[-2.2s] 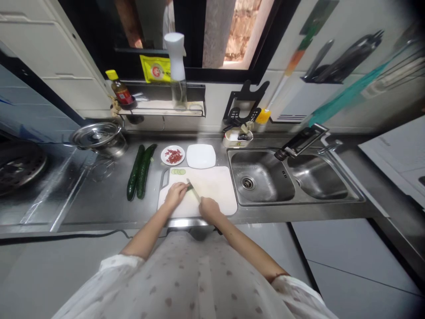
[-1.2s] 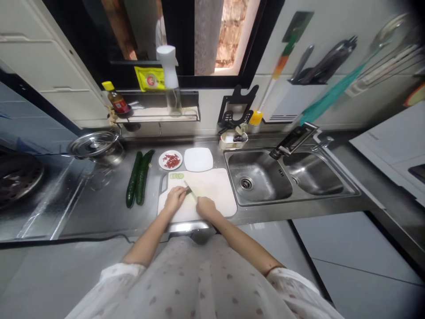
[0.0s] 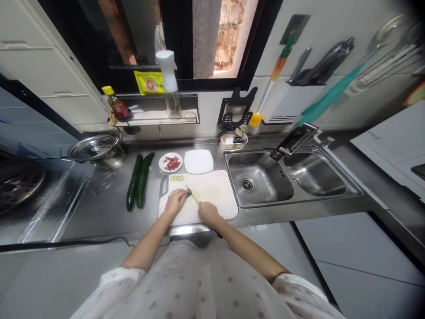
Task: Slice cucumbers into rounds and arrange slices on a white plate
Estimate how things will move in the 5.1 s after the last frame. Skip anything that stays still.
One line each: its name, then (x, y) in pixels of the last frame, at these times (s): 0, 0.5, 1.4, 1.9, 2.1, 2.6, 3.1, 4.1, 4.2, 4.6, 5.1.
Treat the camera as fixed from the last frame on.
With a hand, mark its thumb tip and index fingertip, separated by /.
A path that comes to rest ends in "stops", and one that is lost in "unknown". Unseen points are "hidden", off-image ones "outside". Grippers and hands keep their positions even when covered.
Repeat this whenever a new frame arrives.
kitchen knife: (195, 200) (194, 198) (197, 202) (195, 199) (199, 205) (212, 204) (212, 201) stops
thin cucumber slices: hidden hidden (193, 191) (193, 191) (193, 191) (193, 191) (191, 190) (184, 180) stops
left hand: (186, 194)/(189, 192) (186, 194)/(189, 192) (186, 194)/(189, 192) (185, 194)/(189, 192) (185, 194)/(188, 192) (188, 194)/(186, 189) (193, 191)/(190, 190) (189, 179)/(186, 182) (185, 178)/(184, 180) stops
right hand: (203, 209)/(200, 208) (202, 206)/(199, 206) (205, 211)/(202, 211) (203, 207)/(200, 207) (207, 214)/(204, 213) (218, 213)/(217, 214) (217, 210)/(217, 212) (219, 209)/(218, 211) stops

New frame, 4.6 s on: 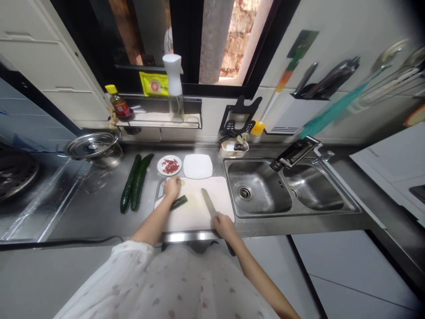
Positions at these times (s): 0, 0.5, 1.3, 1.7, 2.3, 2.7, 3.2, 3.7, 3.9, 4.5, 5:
kitchen knife: (211, 206) (210, 205) (204, 205) (194, 202) (192, 203) (191, 202) (192, 203) (190, 201) (188, 198) (192, 207) (190, 202)
left hand: (178, 181)/(179, 180) (179, 183)/(181, 181) (180, 196)/(181, 194) (182, 201)/(185, 198) stops
right hand: (216, 217)/(215, 219) (216, 215)/(214, 218) (209, 214)/(208, 217) (199, 210)/(199, 213) (196, 209)/(197, 212) (196, 209)/(196, 212) (197, 212)/(196, 212) (194, 207)/(193, 208) (193, 205)/(191, 204) (198, 215)/(196, 215) (194, 209)/(193, 209)

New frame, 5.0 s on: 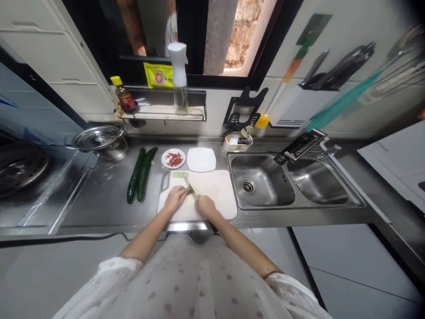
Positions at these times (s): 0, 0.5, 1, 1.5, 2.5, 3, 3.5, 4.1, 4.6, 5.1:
right hand: (198, 200)/(197, 200) (201, 205)/(199, 205) (199, 202)/(197, 202) (200, 205)/(199, 205) (199, 204)/(197, 203) (198, 202)/(196, 202) (199, 203)/(197, 203) (201, 206)/(199, 206) (198, 202)/(196, 201) (202, 208)/(201, 208)

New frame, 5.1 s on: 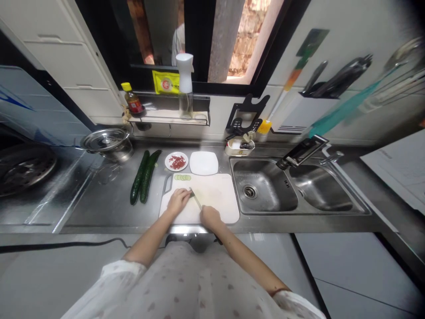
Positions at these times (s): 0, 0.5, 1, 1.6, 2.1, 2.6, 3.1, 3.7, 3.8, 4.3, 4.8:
kitchen knife: (198, 203) (194, 195) (198, 203) (201, 208) (205, 209) (208, 205) (210, 204) (214, 205) (215, 204) stops
thin cucumber slices: hidden hidden hidden hidden hidden (198, 194) (199, 196) (192, 186) (189, 182) (189, 179) (191, 178)
left hand: (189, 194)/(192, 193) (189, 195)/(192, 192) (189, 195)/(192, 193) (188, 194)/(191, 192) (188, 195)/(190, 192) (184, 192)/(187, 189) (201, 198)/(200, 195) (190, 185)/(189, 185) (187, 182)/(187, 182) (187, 177)/(188, 178) (188, 177)/(189, 178)
right hand: (204, 211)/(203, 211) (199, 202)/(197, 202) (204, 212)/(203, 212) (208, 217)/(206, 218) (212, 218)/(210, 218) (217, 212)/(214, 208) (217, 209)/(214, 201) (225, 214)/(223, 203) (226, 214)/(224, 203) stops

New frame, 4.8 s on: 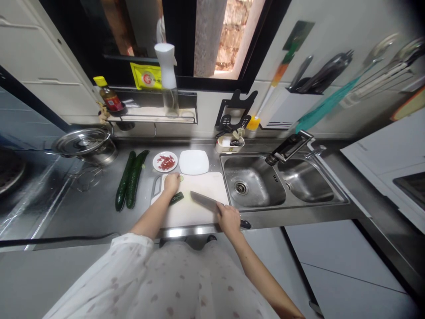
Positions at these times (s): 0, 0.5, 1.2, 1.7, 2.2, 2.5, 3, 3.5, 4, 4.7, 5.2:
kitchen knife: (209, 204) (207, 203) (198, 204) (192, 195) (187, 194) (186, 196) (186, 196) (189, 201) stops
left hand: (178, 177)/(179, 178) (175, 177)/(177, 176) (165, 192)/(165, 190) (178, 196)/(180, 194) stops
right hand: (220, 213)/(217, 202) (218, 212)/(215, 202) (206, 209)/(204, 205) (196, 201)/(197, 205) (192, 202)/(192, 204) (191, 202)/(191, 203) (190, 202)/(190, 202) (193, 209)/(193, 209) stops

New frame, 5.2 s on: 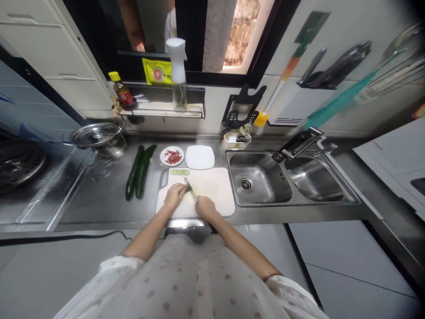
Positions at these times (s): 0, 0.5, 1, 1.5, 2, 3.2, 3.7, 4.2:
right hand: (199, 202)/(197, 202) (198, 201)/(197, 201) (197, 199)/(195, 198) (198, 201)/(197, 201) (194, 196)/(193, 195) (194, 195)/(193, 194) (197, 200)/(195, 199) (194, 198)/(194, 197)

